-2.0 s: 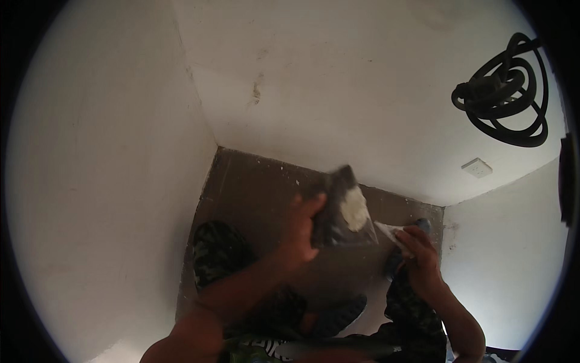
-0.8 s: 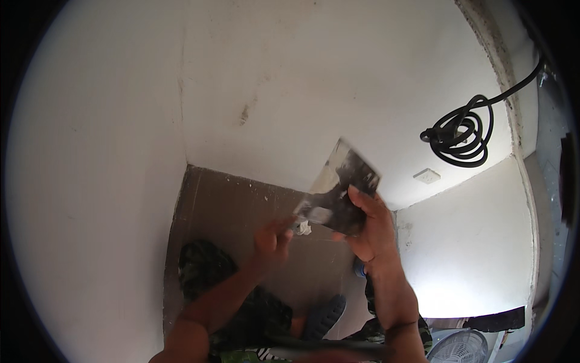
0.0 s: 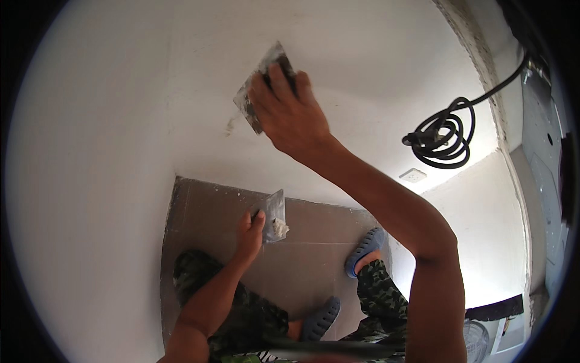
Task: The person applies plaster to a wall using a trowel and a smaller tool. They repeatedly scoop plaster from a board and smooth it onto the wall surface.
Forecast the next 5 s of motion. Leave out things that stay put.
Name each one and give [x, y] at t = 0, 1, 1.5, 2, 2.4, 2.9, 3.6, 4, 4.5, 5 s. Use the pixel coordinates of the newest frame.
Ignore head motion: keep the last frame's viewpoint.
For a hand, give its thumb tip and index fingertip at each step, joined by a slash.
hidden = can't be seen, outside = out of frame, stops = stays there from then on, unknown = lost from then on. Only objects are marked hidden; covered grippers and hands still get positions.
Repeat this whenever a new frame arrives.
small metal plaster scraper: [274, 218] [262, 217] [266, 219] [266, 219] [267, 219] [268, 219] [269, 222] [271, 224] [270, 224] [299, 239]
wide metal plaster scraper: [265, 88] [318, 99] [376, 153] [364, 99] [377, 151] [326, 140] [291, 92] [379, 158] [301, 236] [324, 236]
left hand: [262, 211]/[259, 221] [245, 204]/[248, 199] [251, 209]/[256, 202] [252, 209]/[257, 204] [255, 211]/[258, 207] [256, 210]/[261, 206] [256, 212]/[261, 209] [256, 214]/[263, 208] [255, 214]/[263, 211] [291, 243]/[299, 235]
right hand: [279, 115]/[269, 95] [317, 122]/[309, 102] [380, 161]/[373, 144] [368, 117]/[356, 103] [380, 158]/[372, 144] [325, 152]/[319, 136] [298, 119]/[295, 100] [384, 162]/[375, 149] [310, 246]/[301, 228] [334, 234]/[328, 231]

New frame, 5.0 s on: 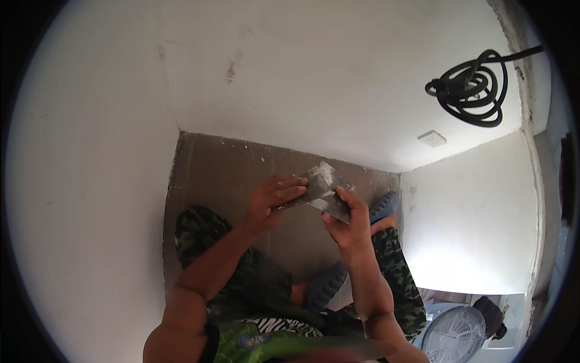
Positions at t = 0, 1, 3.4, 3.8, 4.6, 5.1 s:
small metal plaster scraper: [301, 192] [295, 184] [260, 176] [267, 180] [287, 200] [283, 192]
wide metal plaster scraper: [330, 191] [271, 73] [345, 150] [308, 189] [266, 141] [332, 116]
left hand: [292, 196]/[302, 187] [290, 183]/[287, 180] [246, 162]/[257, 164] [250, 169]/[261, 166] [283, 202]/[285, 197] [276, 198]/[276, 192]
right hand: [341, 190]/[335, 185] [277, 97]/[267, 76] [350, 165]/[349, 146] [314, 203]/[304, 183] [274, 151]/[265, 126] [327, 129]/[319, 110]

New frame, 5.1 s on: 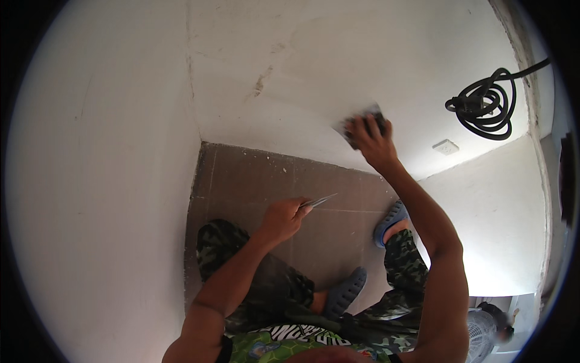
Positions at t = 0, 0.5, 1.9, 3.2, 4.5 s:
small metal plaster scraper: [316, 201] [319, 200] [319, 202] [316, 205] [300, 193]
wide metal plaster scraper: [361, 126] [295, 84] [377, 148] [386, 135] [329, 208]
left hand: [310, 208]/[309, 203] [313, 204]/[311, 201] [312, 205]/[309, 201] [310, 208]/[305, 205] [290, 181]/[298, 183]
right hand: [355, 139]/[348, 121] [299, 111]/[291, 91] [371, 156]/[368, 140] [384, 146]/[378, 130] [339, 211]/[329, 197]

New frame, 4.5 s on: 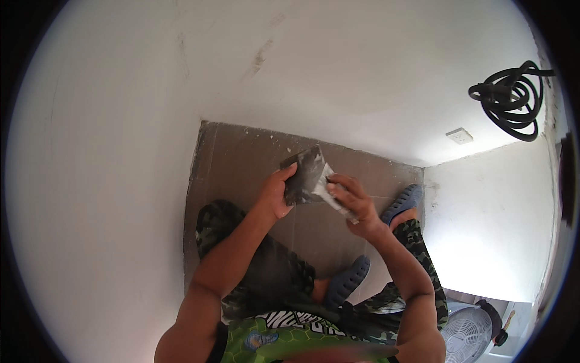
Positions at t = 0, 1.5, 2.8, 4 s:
small metal plaster scraper: [304, 176] [344, 241] [323, 221] [301, 99]
wide metal plaster scraper: [333, 193] [352, 202] [382, 213] [416, 252]
left hand: [293, 163]/[301, 164] [318, 228]/[332, 223] [308, 208]/[312, 203] [306, 112]/[290, 105]
right hand: [345, 197]/[334, 182] [359, 216]/[351, 213] [378, 227]/[388, 214] [425, 267]/[427, 249]

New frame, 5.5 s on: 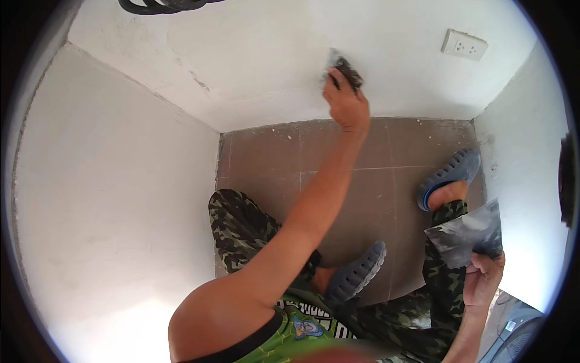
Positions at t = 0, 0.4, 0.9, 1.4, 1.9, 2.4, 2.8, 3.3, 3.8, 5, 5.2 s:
small metal plaster scraper: [343, 71] [225, 108] [353, 66] [220, 92] [346, 95] [282, 96] [239, 88] [369, 88] [247, 81] [334, 59] [371, 82]
wide metal plaster scraper: [467, 234] [469, 238] [469, 237] [469, 240] [479, 237] [469, 236] [475, 244] [482, 243] stops
left hand: [352, 89]/[329, 67] [237, 109]/[237, 112] [363, 88]/[347, 60] [229, 97]/[221, 97] [349, 109]/[341, 90] [292, 109]/[276, 97] [252, 95]/[237, 91] [367, 103]/[352, 85] [263, 89]/[246, 85] [351, 77]/[327, 58] [371, 101]/[362, 78]
right hand: [478, 261]/[483, 234] [478, 260]/[487, 238] [479, 260]/[485, 232] [480, 260]/[489, 231] [489, 261]/[497, 234] [480, 257]/[487, 229] [484, 265]/[492, 241] [493, 267]/[503, 239] stops

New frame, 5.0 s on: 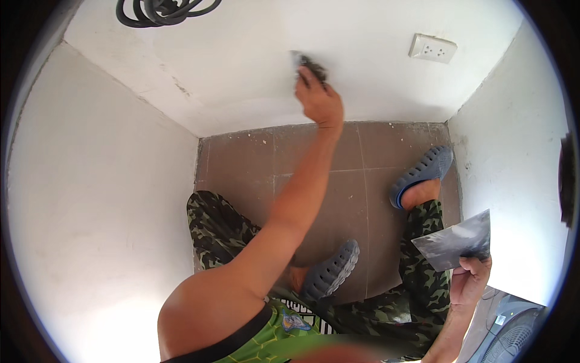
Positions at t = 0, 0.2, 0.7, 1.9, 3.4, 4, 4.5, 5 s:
small metal plaster scraper: [308, 68] [344, 89] [212, 97] [382, 230] [239, 99] [270, 118] [283, 80] [257, 126]
wide metal plaster scraper: [455, 240] [455, 239] [455, 241] [440, 240] [439, 239] [456, 242] [453, 241] [459, 246]
left hand: [324, 85]/[301, 67] [344, 107]/[335, 85] [229, 103]/[219, 101] [368, 235]/[382, 219] [254, 109]/[237, 98] [280, 123]/[265, 114] [292, 92]/[273, 77] [267, 128]/[254, 118]
right hand: [466, 263]/[475, 235] [467, 261]/[476, 235] [467, 263]/[475, 237] [460, 235]/[448, 226] [446, 247]/[442, 236] [469, 249]/[470, 237] [466, 249]/[469, 235] [473, 253]/[475, 237]

